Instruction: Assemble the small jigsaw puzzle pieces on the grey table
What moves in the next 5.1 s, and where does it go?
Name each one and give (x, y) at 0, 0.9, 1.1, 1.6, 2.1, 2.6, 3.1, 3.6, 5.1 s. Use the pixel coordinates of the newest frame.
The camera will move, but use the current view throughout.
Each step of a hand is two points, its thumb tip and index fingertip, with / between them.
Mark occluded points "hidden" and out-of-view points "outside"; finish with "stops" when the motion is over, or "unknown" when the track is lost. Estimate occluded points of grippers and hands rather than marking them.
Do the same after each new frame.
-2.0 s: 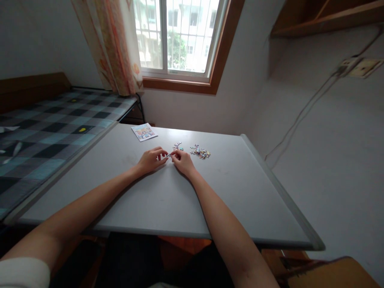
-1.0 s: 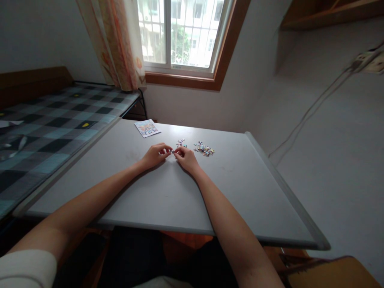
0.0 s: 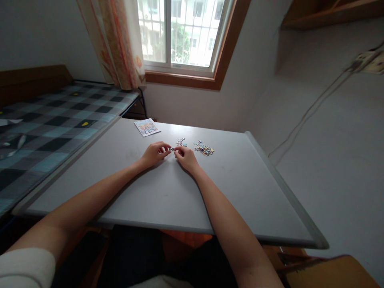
small jigsaw piece: (173, 150) (173, 150) (173, 150) (172, 150) (172, 150) (173, 150) (189, 143) (189, 146) (206, 136)
left hand: (171, 151)/(171, 150) (170, 153)/(171, 151) (170, 152)/(171, 150) (170, 152)/(171, 150) (170, 153)/(171, 150) (170, 153)/(171, 150) (170, 153)/(170, 150) (169, 153)/(160, 158) (169, 154)/(159, 158)
right hand: (175, 153)/(173, 152) (175, 153)/(173, 154) (175, 153)/(173, 154) (175, 153)/(173, 154) (175, 153)/(173, 154) (175, 152)/(173, 154) (189, 143)/(188, 147) (189, 146)/(188, 150) (208, 135)/(205, 140)

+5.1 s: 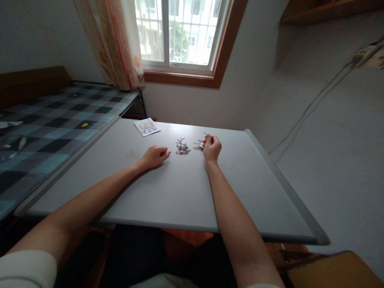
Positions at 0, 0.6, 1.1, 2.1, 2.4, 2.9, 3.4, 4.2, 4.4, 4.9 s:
small jigsaw piece: (206, 134) (211, 139) (195, 142) (190, 147) (189, 149) (189, 149) hidden hidden hidden hidden
pile of purple-toned jigsaw pieces: (182, 147) (182, 147) (182, 147) (182, 147) (182, 147) (182, 147) (182, 147) (175, 141) (169, 138) (164, 136)
left hand: (169, 153)/(160, 157) (170, 154)/(160, 158) (171, 154)/(161, 158) (171, 155)/(162, 159) (171, 154)/(161, 158) (171, 155)/(162, 158) (172, 154)/(162, 159) (168, 147)/(159, 151) (165, 143)/(156, 147) (168, 140)/(168, 133)
right hand: (208, 133)/(205, 139) (216, 136)/(211, 141) (198, 139)/(196, 143) (191, 147)/(189, 147) (191, 149)/(188, 148) (192, 148)/(188, 147) (184, 147)/(187, 139) (170, 143)/(179, 134) (167, 140)/(173, 135) (170, 138)/(176, 128)

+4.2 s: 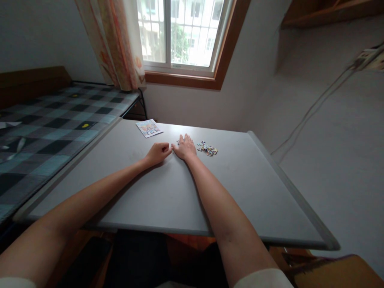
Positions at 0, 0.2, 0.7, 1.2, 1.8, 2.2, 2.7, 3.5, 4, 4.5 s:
pile of purple-toned jigsaw pieces: (182, 144) (177, 142) (175, 142) (178, 145) (179, 142) (176, 140) (175, 138) (175, 136) stops
left hand: (171, 149)/(162, 153) (168, 145)/(159, 149) (171, 142)/(171, 135) (186, 153)/(180, 129) (185, 145)/(184, 138) (180, 142)/(182, 136) (182, 142)/(180, 136) (181, 139)/(179, 139) (177, 135)/(178, 136) (177, 133)/(178, 127)
right hand: (173, 145)/(181, 135) (169, 142)/(175, 136) (173, 139)/(179, 129) (197, 150)/(211, 138) (198, 144)/(199, 140) (203, 142)/(203, 138) (208, 139)/(210, 136) (211, 139)/(210, 136) (214, 137)/(212, 135) (213, 136)/(215, 132)

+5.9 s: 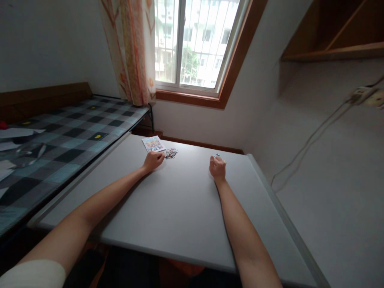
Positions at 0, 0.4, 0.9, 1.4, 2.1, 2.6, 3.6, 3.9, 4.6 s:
left hand: (163, 154)/(158, 162) (164, 153)/(158, 163) (161, 154)/(157, 162) (161, 155)/(158, 163) (160, 155)/(164, 152) (164, 157)/(164, 157) (164, 157)/(164, 154) (164, 157)/(164, 155) (166, 159)/(168, 154)
right hand: (212, 157)/(210, 166) (215, 159)/(210, 162) (215, 161)/(210, 162) (214, 160)/(210, 163) (216, 161)/(214, 153) (214, 161)/(212, 158) (209, 162)/(209, 169) (205, 164)/(207, 171) (204, 165)/(206, 172)

